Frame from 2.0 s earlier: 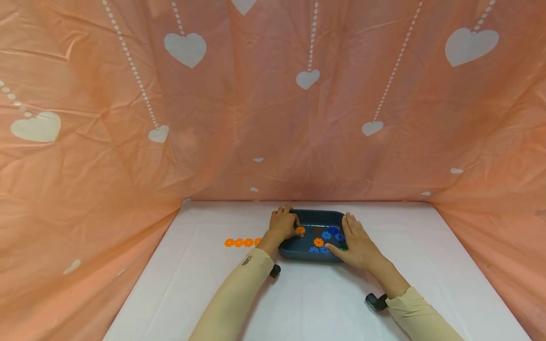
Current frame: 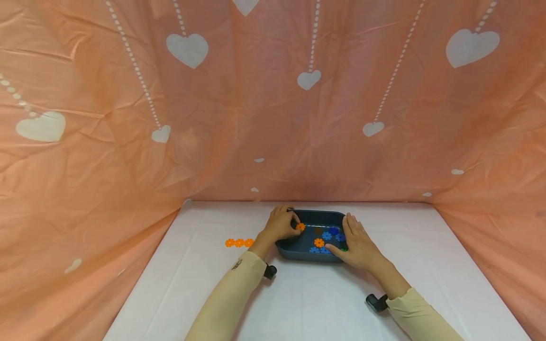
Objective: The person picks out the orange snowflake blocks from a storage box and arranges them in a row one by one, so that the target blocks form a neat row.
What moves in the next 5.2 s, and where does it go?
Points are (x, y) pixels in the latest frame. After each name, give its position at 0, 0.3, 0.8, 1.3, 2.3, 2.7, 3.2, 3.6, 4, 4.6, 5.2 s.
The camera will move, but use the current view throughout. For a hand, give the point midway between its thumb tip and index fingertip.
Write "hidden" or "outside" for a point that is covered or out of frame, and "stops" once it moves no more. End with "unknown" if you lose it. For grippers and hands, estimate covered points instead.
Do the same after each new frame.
orange snowflake block: (300, 227) (297, 220) (282, 217) (264, 222) (227, 237) (220, 241) (220, 243) (220, 243) hidden hidden (220, 243)
left hand: (297, 229) (293, 223) (279, 219) (261, 225) (223, 240) (216, 244) (216, 246) (216, 246) (220, 241) (253, 230) (287, 233)

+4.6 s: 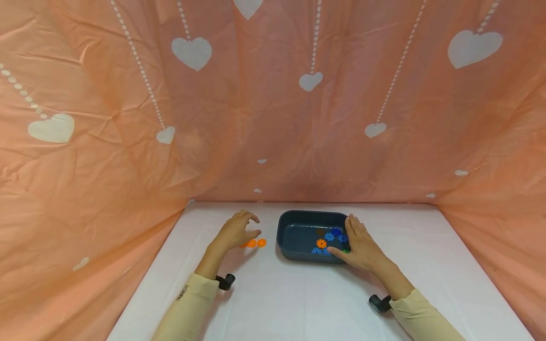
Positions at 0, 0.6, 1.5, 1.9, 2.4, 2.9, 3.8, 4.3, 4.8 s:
orange snowflake block: (322, 243) (322, 243) (322, 243) (322, 243) (321, 243) (321, 243) (320, 241) (319, 240) (314, 232)
left hand: (256, 230) (289, 233) (314, 240) (317, 244) (318, 244) (318, 245) (318, 243) (317, 243) (311, 235)

